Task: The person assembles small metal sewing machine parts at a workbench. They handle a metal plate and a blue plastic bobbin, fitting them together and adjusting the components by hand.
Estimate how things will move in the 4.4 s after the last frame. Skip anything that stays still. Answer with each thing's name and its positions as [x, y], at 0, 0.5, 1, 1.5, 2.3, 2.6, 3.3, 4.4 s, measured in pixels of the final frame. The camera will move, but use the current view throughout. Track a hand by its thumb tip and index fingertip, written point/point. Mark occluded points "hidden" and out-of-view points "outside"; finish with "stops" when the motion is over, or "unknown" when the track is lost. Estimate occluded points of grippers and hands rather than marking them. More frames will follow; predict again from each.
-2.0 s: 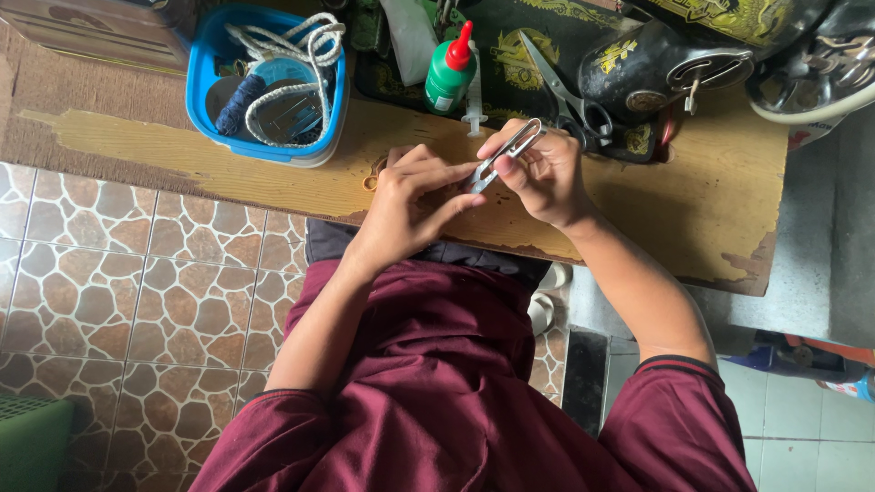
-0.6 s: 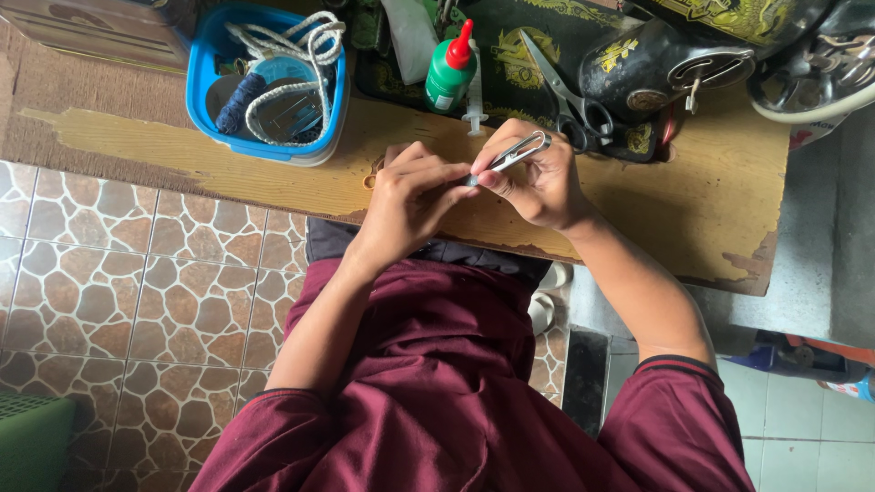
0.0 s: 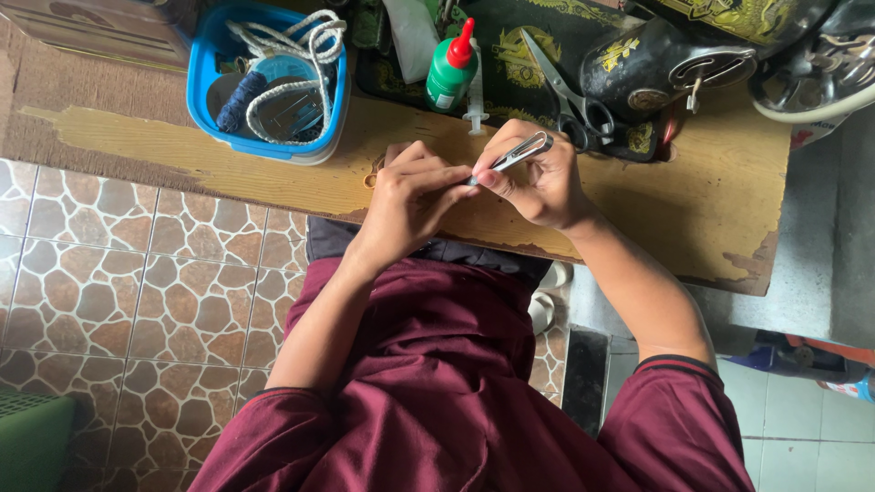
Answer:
metal thread snips: [509, 157] [502, 155] [495, 158] [484, 159] [469, 161] stops
left hand: [473, 193]/[472, 173] [471, 189]/[467, 153] [469, 186]/[462, 152] [457, 179]/[456, 151] [450, 171]/[447, 133] [450, 175]/[448, 152] stops
right hand: [479, 174]/[481, 172] [485, 173]/[477, 155] [485, 173]/[482, 153] [490, 165]/[485, 149] [474, 180]/[461, 145] [473, 182]/[463, 148] [474, 183]/[466, 155] [475, 185]/[467, 158]

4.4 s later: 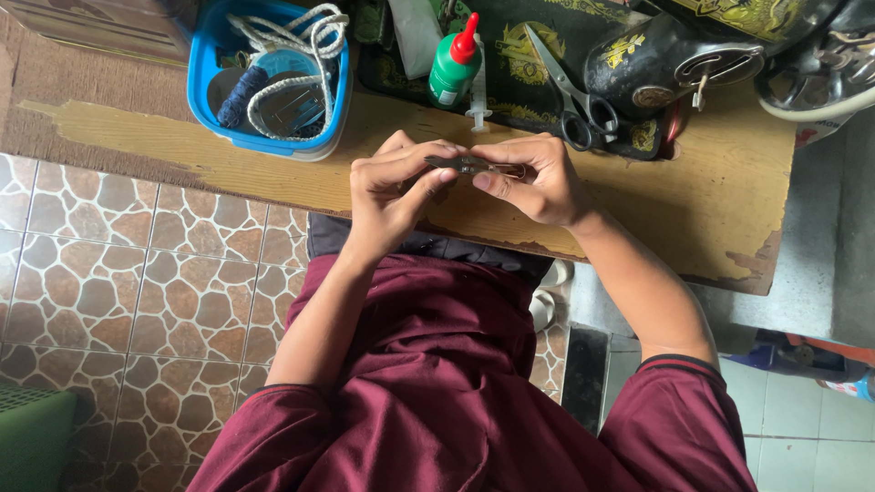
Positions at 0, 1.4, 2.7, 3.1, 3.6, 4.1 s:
metal thread snips: [473, 164] [475, 167] [472, 166] [460, 176] [480, 168] [494, 159]
left hand: [453, 173]/[453, 154] [456, 176]/[455, 151] [456, 175]/[454, 139] [463, 184]/[459, 151] [467, 180]/[470, 149] [473, 178]/[461, 137]
right hand: [480, 182]/[472, 155] [481, 186]/[472, 156] [476, 189]/[463, 154] [466, 217]/[465, 196] [472, 191]/[465, 182] [486, 195]/[480, 171]

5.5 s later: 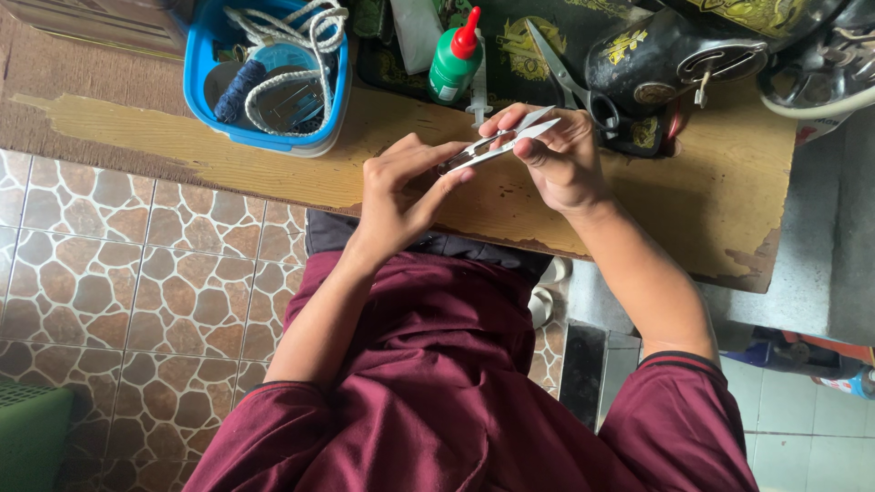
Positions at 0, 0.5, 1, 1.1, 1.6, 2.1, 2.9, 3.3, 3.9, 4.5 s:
metal thread snips: [499, 144] [499, 142] [500, 143] [499, 142] [497, 145] [474, 150] [445, 159] [445, 160] [443, 161] [457, 164]
left hand: [469, 175]/[463, 143] [468, 176]/[464, 146] [469, 175]/[464, 146] [468, 176]/[463, 147] [469, 175]/[463, 152] [451, 170]/[440, 157] [446, 155]/[435, 145] [461, 171]/[458, 161] [462, 176]/[463, 169] [459, 176]/[469, 148]
right hand: [520, 151]/[510, 135] [520, 146]/[514, 139] [516, 146]/[512, 140] [520, 149]/[511, 138] [520, 148]/[513, 140] [509, 156]/[489, 132] [468, 204]/[466, 172] [475, 188]/[457, 158] [473, 189]/[464, 166] [495, 167]/[487, 135]

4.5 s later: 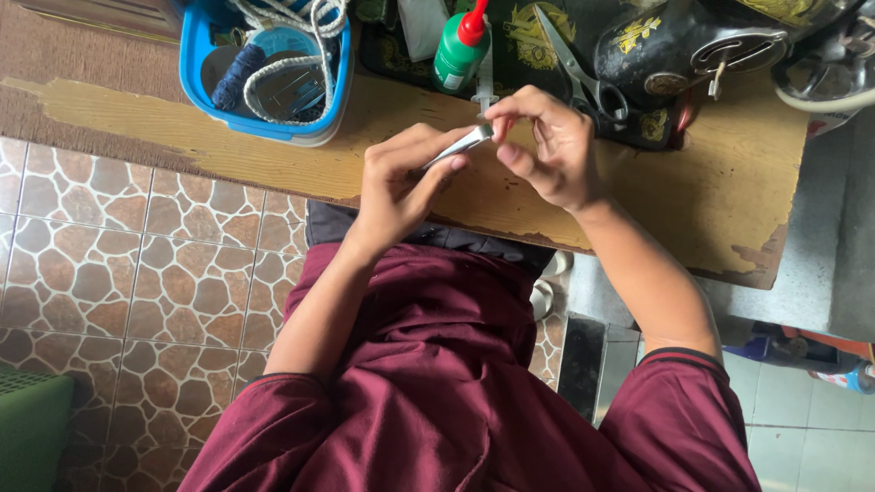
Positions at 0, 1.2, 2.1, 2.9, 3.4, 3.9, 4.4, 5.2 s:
metal thread snips: [458, 146] [492, 158] [477, 149] [492, 153] [493, 157] [476, 156] [478, 157] [537, 149]
left hand: [460, 159]/[472, 129] [479, 179]/[480, 148] [471, 169]/[472, 133] [473, 176]/[477, 142] [476, 179]/[480, 146] [474, 175]/[469, 135] [471, 178]/[468, 129] [493, 190]/[490, 141]
right hand: [499, 150]/[490, 116] [548, 162]/[519, 149] [528, 150]/[525, 133] [486, 164]/[483, 147] [488, 169]/[487, 153] [491, 166]/[495, 133] [500, 169]/[515, 140] [544, 166]/[556, 148]

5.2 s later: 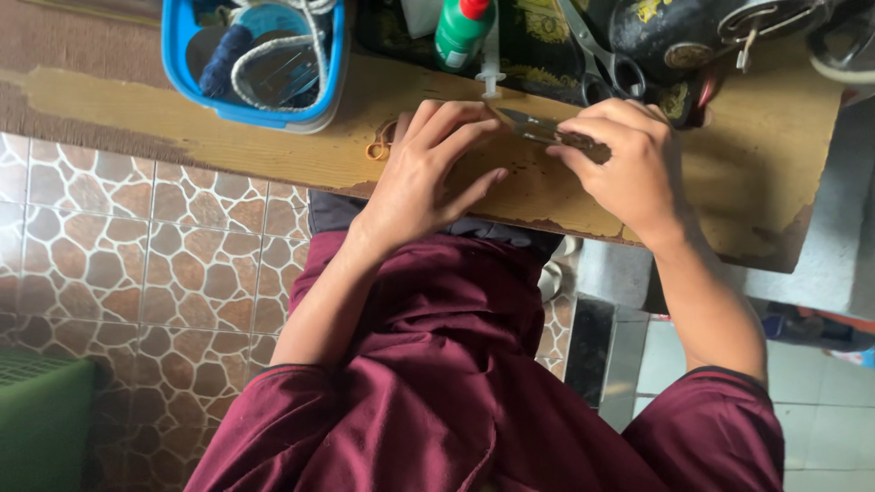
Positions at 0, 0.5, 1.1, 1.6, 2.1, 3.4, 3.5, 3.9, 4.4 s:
metal thread snips: [547, 131] [541, 122] [544, 108] [542, 105] [540, 104] [540, 104] [540, 104] hidden hidden
dark blue thread spool: [224, 61] [224, 61] [224, 61] [224, 61] [224, 61] [183, 34] [167, 27] [150, 15] [170, 18]
white braided cord: [297, 33] [297, 33] [297, 33] [297, 33] [297, 33] outside outside outside outside
left hand: [499, 175]/[496, 122] [505, 182]/[514, 126] [506, 177]/[513, 118] [505, 174]/[514, 119] [492, 162]/[488, 122] [212, 55]/[160, 18] [196, 43]/[137, 0] [183, 29]/outside [209, 32]/outside
right hand: [553, 149]/[566, 129] [541, 139]/[554, 126] [545, 129]/[556, 109] [557, 120]/[565, 99] [497, 158]/[506, 147] [267, 24]/outside [263, 14]/outside outside outside

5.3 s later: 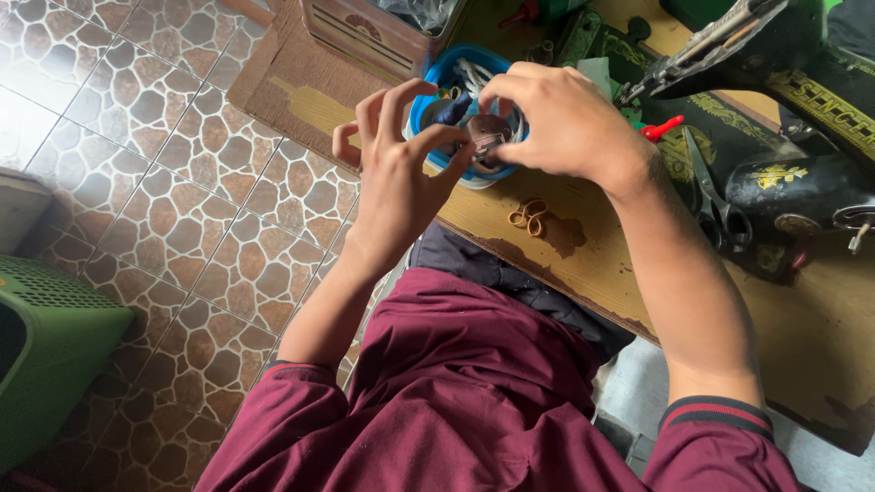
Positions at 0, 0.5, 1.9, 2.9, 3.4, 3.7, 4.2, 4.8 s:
round metal needle plate: [488, 137] [490, 134] [536, 148] [588, 229] [567, 233] [565, 241] stops
left hand: [470, 157]/[460, 140] [476, 153]/[462, 140] [517, 161]/[504, 146] [576, 236]/[571, 231] [557, 228]/[533, 235] [563, 237]/[536, 237] [564, 240]/[531, 243] [549, 214]/[531, 238]
right hand: [493, 154]/[486, 103] [492, 155]/[485, 106] [557, 152]/[561, 144] [611, 226]/[609, 234] [577, 234]/[586, 254] [590, 230]/[597, 263] stops

